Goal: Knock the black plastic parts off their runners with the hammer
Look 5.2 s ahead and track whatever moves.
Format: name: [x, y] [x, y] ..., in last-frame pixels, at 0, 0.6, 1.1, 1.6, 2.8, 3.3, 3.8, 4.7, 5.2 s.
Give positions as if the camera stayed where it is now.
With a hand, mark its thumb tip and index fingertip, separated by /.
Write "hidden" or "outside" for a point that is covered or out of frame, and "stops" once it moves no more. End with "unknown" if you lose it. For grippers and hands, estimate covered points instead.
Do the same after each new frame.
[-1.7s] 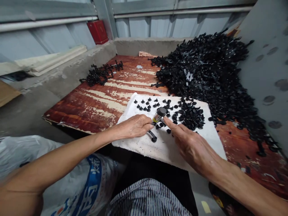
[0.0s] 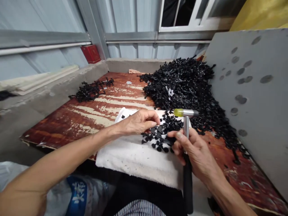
hammer with yellow and black tips: [186, 133] [161, 154] [176, 152] [175, 153] [161, 147] [162, 139] [156, 136] [153, 137] [154, 142]
black plastic branched runner: [158, 130] [141, 152] [135, 152] [129, 153] [129, 151] [129, 152] [130, 153] [135, 149] [128, 139]
left hand: [157, 124]/[158, 124] [149, 138]/[144, 146] [141, 141]/[137, 149] [135, 141]/[131, 149] [134, 141]/[132, 149] [134, 142]/[132, 149] [137, 144]/[134, 152] [142, 143]/[140, 144] [129, 136]/[126, 135]
right hand: [175, 133]/[177, 139] [152, 155]/[156, 162] [166, 155]/[169, 160] [166, 156]/[169, 161] [162, 159]/[158, 147] [163, 157]/[153, 133] [155, 147]/[149, 139] [147, 141]/[149, 144] [164, 156]/[153, 140]

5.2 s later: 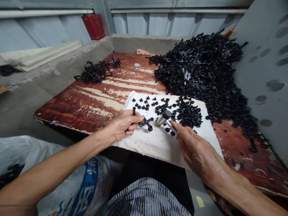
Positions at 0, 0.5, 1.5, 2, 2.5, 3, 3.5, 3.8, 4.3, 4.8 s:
hammer with yellow and black tips: [169, 125] hidden hidden [166, 124] [169, 122] [163, 118] [164, 117] [155, 109] [180, 115] [186, 123]
black plastic branched runner: [141, 121] [147, 123] [148, 123] [148, 123] [148, 124] [142, 132] [140, 130] [140, 131] [146, 124] [147, 123]
left hand: [143, 118]/[140, 117] [151, 122]/[146, 119] [152, 122]/[147, 119] [152, 122]/[147, 119] [153, 122]/[147, 120] [143, 124]/[142, 124] [144, 123]/[143, 128] [144, 124]/[143, 128] [150, 117]/[149, 121] [150, 117]/[149, 121]

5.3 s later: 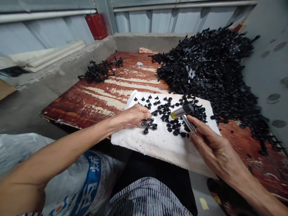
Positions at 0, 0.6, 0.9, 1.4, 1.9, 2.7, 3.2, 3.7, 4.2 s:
hammer with yellow and black tips: [188, 123] [162, 109] [161, 108] [159, 108] [181, 114] [196, 127] [204, 129] stops
black plastic branched runner: [148, 122] [147, 120] [146, 121] [146, 121] [162, 126] [157, 134] [159, 132] stops
left hand: [152, 116]/[148, 120] [151, 116]/[145, 118] [151, 116]/[145, 119] [149, 116]/[145, 120] [154, 116]/[148, 125] [166, 130]/[159, 134] [169, 129]/[162, 133] stops
right hand: [193, 134]/[186, 118] [179, 122]/[167, 105] [181, 122]/[166, 104] [176, 122]/[164, 107] [172, 119]/[177, 124] [195, 132]/[193, 139] [201, 133]/[198, 140] stops

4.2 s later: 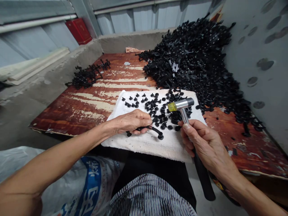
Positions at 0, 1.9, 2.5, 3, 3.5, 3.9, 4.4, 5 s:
hammer with yellow and black tips: [185, 119] [164, 115] [207, 110] [209, 110] [211, 111] [212, 111] [217, 116] [184, 120]
black plastic branched runner: hidden hidden hidden hidden [146, 77] [148, 82] [153, 102] [161, 112]
left hand: [155, 124]/[147, 129] [152, 127]/[145, 132] [108, 54]/[103, 51] [150, 66]/[156, 61] [154, 66]/[151, 59] [161, 71]/[156, 69] [166, 87]/[164, 95] [160, 103]/[163, 109]
right hand: [183, 124]/[181, 129] [180, 131]/[166, 114] [208, 110]/[202, 108] unknown

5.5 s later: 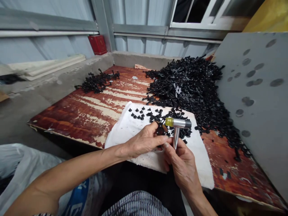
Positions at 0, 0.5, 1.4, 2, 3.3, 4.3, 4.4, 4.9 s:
hammer with yellow and black tips: [176, 138] [177, 139] [186, 140] [186, 140] [160, 131] [137, 110] [143, 107] [143, 110]
black plastic branched runner: [159, 130] [156, 132] [121, 118] [122, 119] [122, 120] [122, 119] [122, 120] [120, 118]
left hand: [171, 135]/[166, 133] [167, 140]/[163, 135] [130, 114]/[128, 116] [129, 114]/[129, 116] [129, 116]/[128, 118] [128, 117]/[127, 118] [128, 117]/[127, 118] [126, 114]/[125, 116]
right hand: [163, 141]/[164, 144] [163, 142]/[165, 147] [176, 144]/[176, 147] [174, 144]/[175, 146] [162, 139]/[157, 124] [147, 120]/[138, 107] [148, 118]/[141, 104] [147, 118]/[141, 107]

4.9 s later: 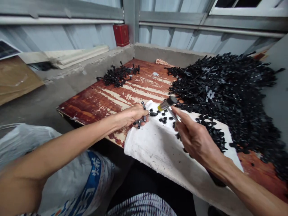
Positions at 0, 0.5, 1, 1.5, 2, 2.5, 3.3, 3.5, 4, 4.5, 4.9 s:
hammer with yellow and black tips: [173, 113] [177, 139] [178, 139] [178, 139] [179, 139] [179, 139] [178, 135] [170, 113] [164, 104] [167, 102] [169, 101]
black plastic branched runner: [142, 118] [149, 118] stops
left hand: [149, 114]/[148, 116] [150, 116]/[147, 121] [151, 117]/[147, 121] [151, 117]/[146, 121] [151, 117]/[147, 120] [151, 116]/[146, 120] [150, 118]/[146, 119] [149, 118]/[145, 120] [150, 118]/[144, 119] stops
right hand: [178, 125]/[170, 110] [178, 143]/[173, 132] [180, 143]/[173, 132] [180, 144]/[173, 133] [181, 143]/[174, 132] [182, 144]/[174, 133] [181, 142]/[174, 127] [177, 124]/[168, 107] [173, 119]/[164, 102] unknown

